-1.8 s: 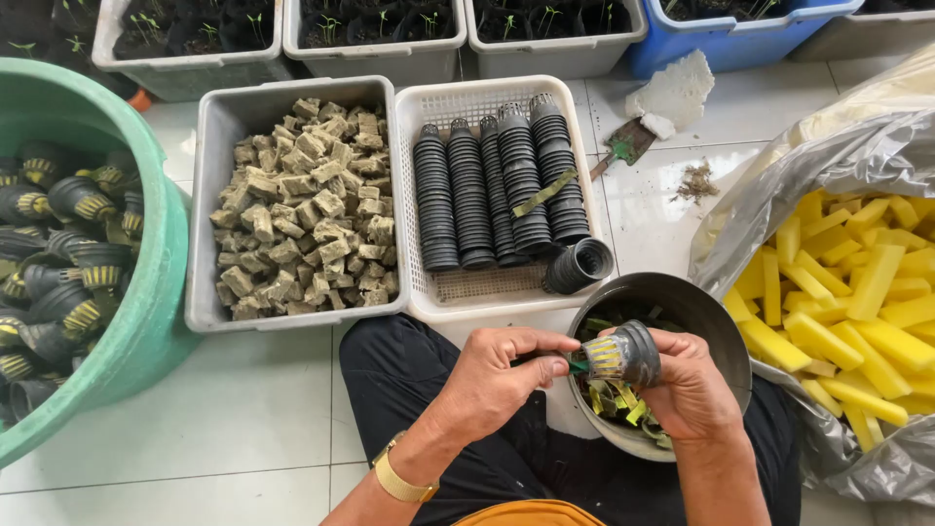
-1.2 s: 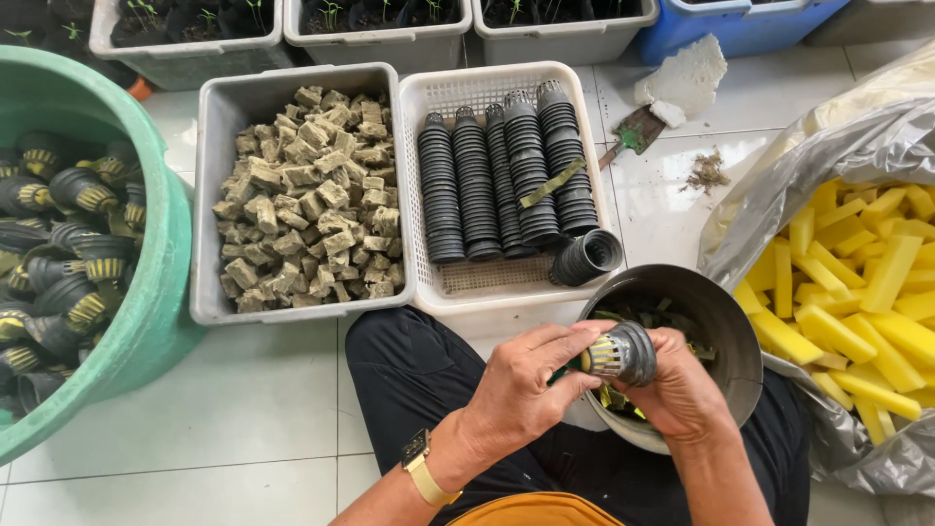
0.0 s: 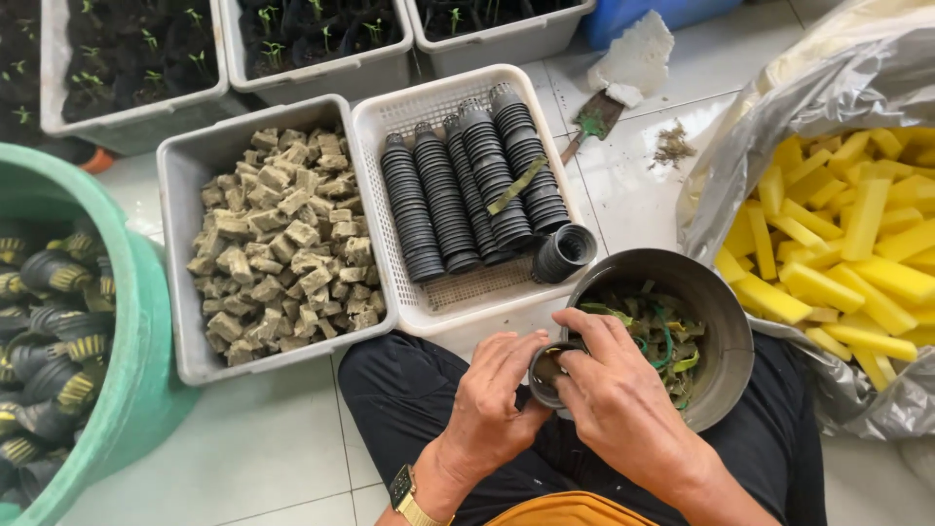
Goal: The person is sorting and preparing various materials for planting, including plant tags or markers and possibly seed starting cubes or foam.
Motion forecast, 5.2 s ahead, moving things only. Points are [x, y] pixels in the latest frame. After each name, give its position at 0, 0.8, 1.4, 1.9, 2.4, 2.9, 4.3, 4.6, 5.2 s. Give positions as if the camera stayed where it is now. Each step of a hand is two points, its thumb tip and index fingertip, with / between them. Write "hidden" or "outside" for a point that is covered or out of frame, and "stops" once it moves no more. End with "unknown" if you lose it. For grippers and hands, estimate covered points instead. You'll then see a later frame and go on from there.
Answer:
black net pot with yellow foam and green wick: [555, 373] [513, 350] [553, 356] [598, 322] [584, 346] [549, 336] hidden hidden hidden
left hand: [548, 390]/[544, 339] [524, 382]/[519, 332] [528, 349]/[558, 305] [552, 355]/[560, 348] [578, 392]/[556, 329] [549, 375]/[533, 323] [439, 370]/[419, 342] [568, 405]/[570, 377] [588, 418]/[589, 399]
right hand: [559, 380]/[558, 366] [569, 366]/[568, 337] [570, 398]/[560, 370] [612, 350]/[600, 334] [604, 373]/[598, 359] [575, 370]/[568, 341] [746, 357]/[753, 349] [625, 339]/[628, 329] [683, 406]/[684, 377]

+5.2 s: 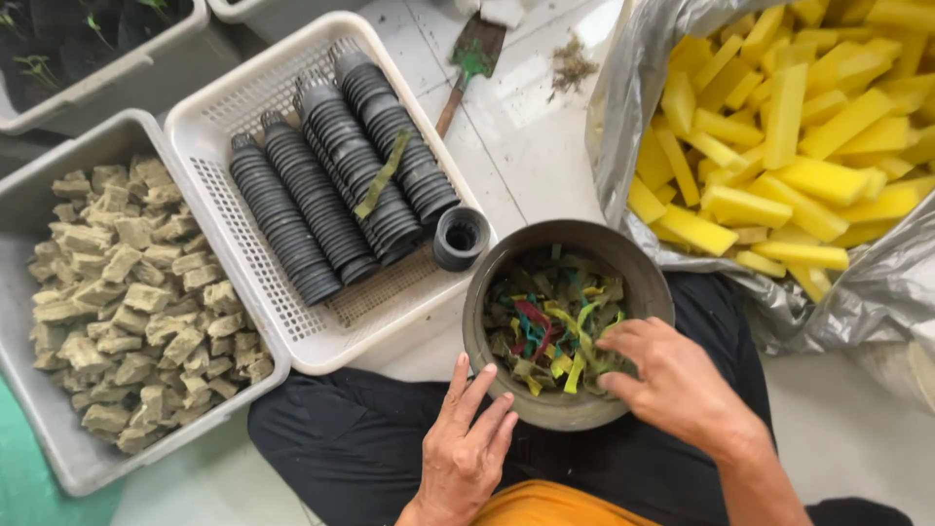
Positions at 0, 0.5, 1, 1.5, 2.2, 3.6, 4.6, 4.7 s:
dark red fabric strip: [536, 321] [549, 329] [562, 382] [583, 437] [549, 471] [532, 417] [535, 412] [524, 410]
left hand: [509, 418]/[506, 399] [494, 414]/[493, 393] [538, 358]/[553, 352] [545, 393]/[564, 373] [524, 394]/[523, 377] [523, 387]/[522, 369] [508, 377]/[523, 376] [506, 373]/[521, 377]
right hand: [607, 378]/[606, 344] [568, 347]/[568, 333] [577, 378]/[565, 363] [583, 387]/[581, 369] [564, 425]/[573, 395] [552, 409]/[557, 398] [557, 394]/[556, 377] [553, 393]/[556, 377]

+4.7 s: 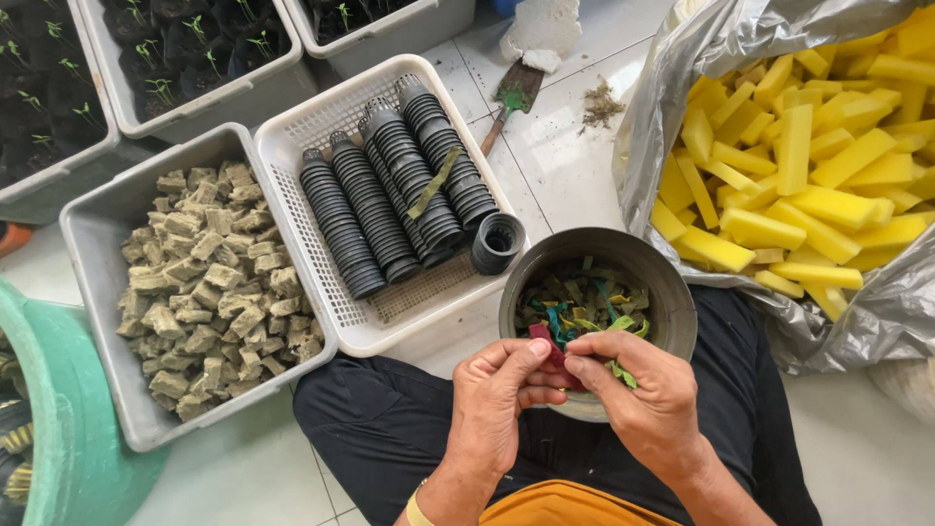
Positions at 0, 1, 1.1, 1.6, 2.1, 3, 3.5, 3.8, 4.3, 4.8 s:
dark red fabric strip: [552, 352] [537, 339] [541, 343] [522, 353] [513, 345] [506, 338] [521, 353] [517, 348] [517, 345] [511, 341]
left hand: [535, 344]/[548, 351] [526, 343]/[538, 334] [535, 358]/[542, 333] [523, 347]/[523, 341] [500, 333]/[504, 331] [519, 346]/[523, 343] [525, 351]/[530, 348] [507, 346]/[517, 345] [536, 356]/[534, 343] [503, 340]/[513, 341]
right hand: [577, 360]/[580, 345] [557, 354]/[562, 343] [565, 360]/[571, 349] [579, 361]/[578, 353] [589, 348]/[581, 349] [548, 373]/[550, 350] [566, 350]/[568, 350] [586, 339]/[593, 335] [556, 359]/[559, 345] [572, 363]/[577, 354]

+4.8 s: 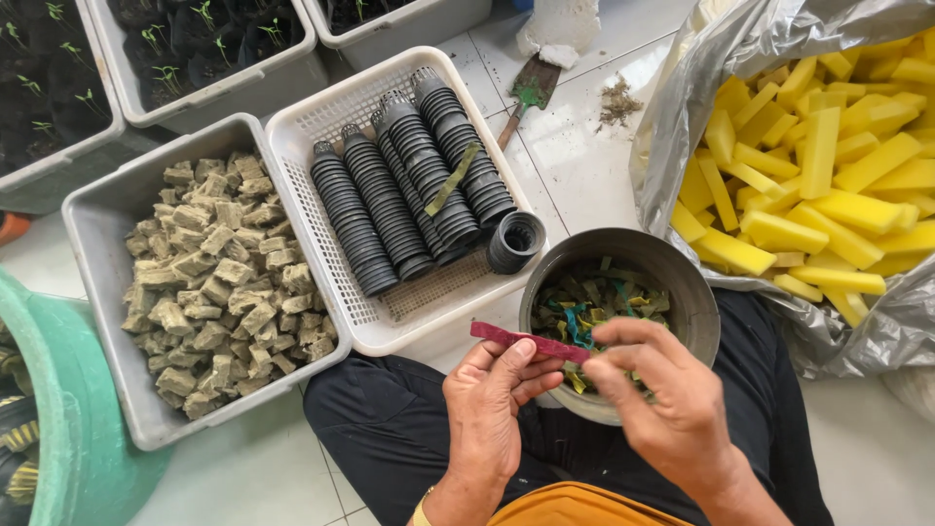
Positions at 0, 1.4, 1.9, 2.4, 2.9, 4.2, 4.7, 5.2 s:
dark red fabric strip: [530, 343] [522, 355] [543, 379] [571, 391] [542, 348] [540, 369] [539, 358] [539, 355]
left hand: [522, 342]/[531, 343] [520, 360]/[526, 355] [550, 387]/[557, 374] [565, 414]/[567, 395] [525, 358]/[531, 332] [547, 369]/[546, 337] stops
right hand: [595, 367]/[601, 358] [636, 333]/[634, 335] [594, 364]/[591, 334] [640, 339]/[638, 321] [606, 367]/[616, 354] [611, 352]/[611, 352] [593, 370]/[597, 354] [605, 364]/[612, 356]

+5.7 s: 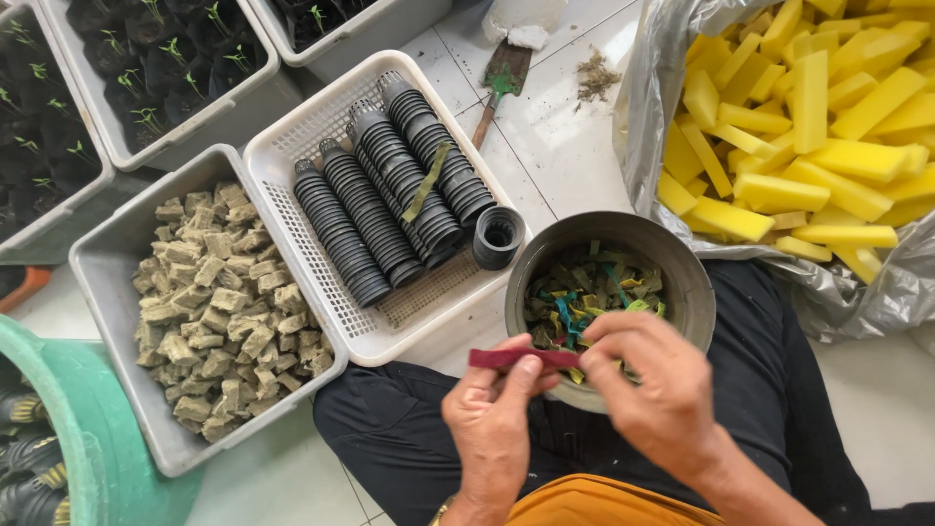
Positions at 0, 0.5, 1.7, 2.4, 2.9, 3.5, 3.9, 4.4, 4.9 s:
dark red fabric strip: [524, 358] [518, 355] [509, 358] [501, 353] [497, 365] [470, 372] [468, 321] [434, 144] [440, 146]
left hand: [530, 362]/[527, 337] [537, 366]/[533, 333] [526, 372]/[517, 334] [519, 365]/[505, 329] [522, 378]/[506, 346] [490, 384]/[479, 358] [489, 331]/[481, 299] [426, 186]/[437, 164] [424, 189]/[441, 160]
right hand: [590, 352]/[598, 353] [577, 371]/[578, 355] [586, 373]/[580, 361] [580, 368]/[587, 358] [602, 350]/[600, 353] [608, 335]/[609, 334] [569, 340]/[569, 325] [673, 290]/[677, 279] [602, 335]/[602, 325]

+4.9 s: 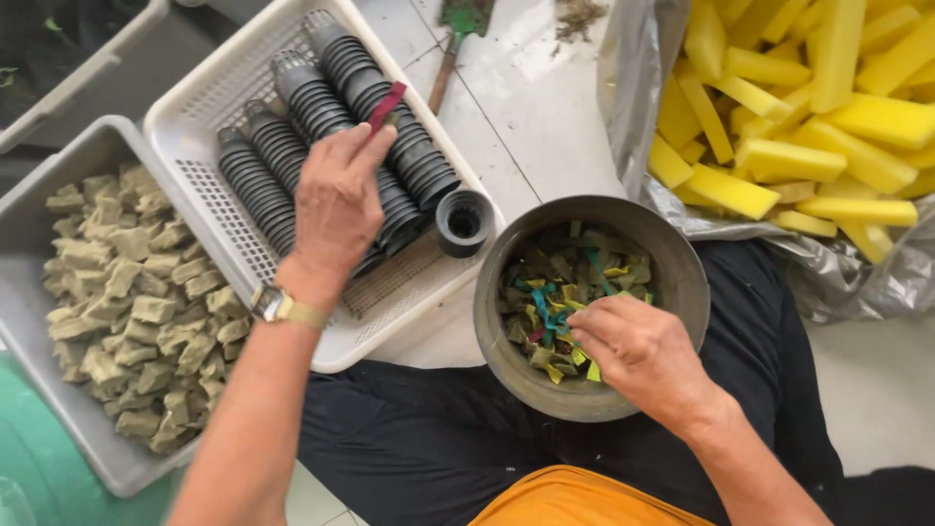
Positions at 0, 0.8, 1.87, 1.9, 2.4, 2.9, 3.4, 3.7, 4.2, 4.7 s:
dark red fabric strip: [386, 108] [382, 141] stops
teal fabric strip: [546, 311] [554, 318] [602, 332] [602, 331] [619, 360] [619, 373] [606, 457] [579, 450] [552, 465] [573, 442]
left hand: [367, 168]/[385, 131] [522, 367]/[525, 353] [619, 351]/[636, 358] [624, 350]/[644, 359] [595, 323]/[611, 319] [564, 309]/[580, 304] [591, 414]/[602, 411] [581, 400]/[601, 406] [572, 408]/[598, 403] [571, 403]/[591, 412]
right hand: [578, 334]/[577, 324] [599, 327]/[589, 314] [630, 368]/[621, 350] [628, 372]/[620, 354] [685, 422]/[676, 410] [714, 437]/[697, 401] [659, 472]/[673, 459] [625, 469]/[639, 462] [604, 446]/[603, 440] [614, 440]/[623, 437]

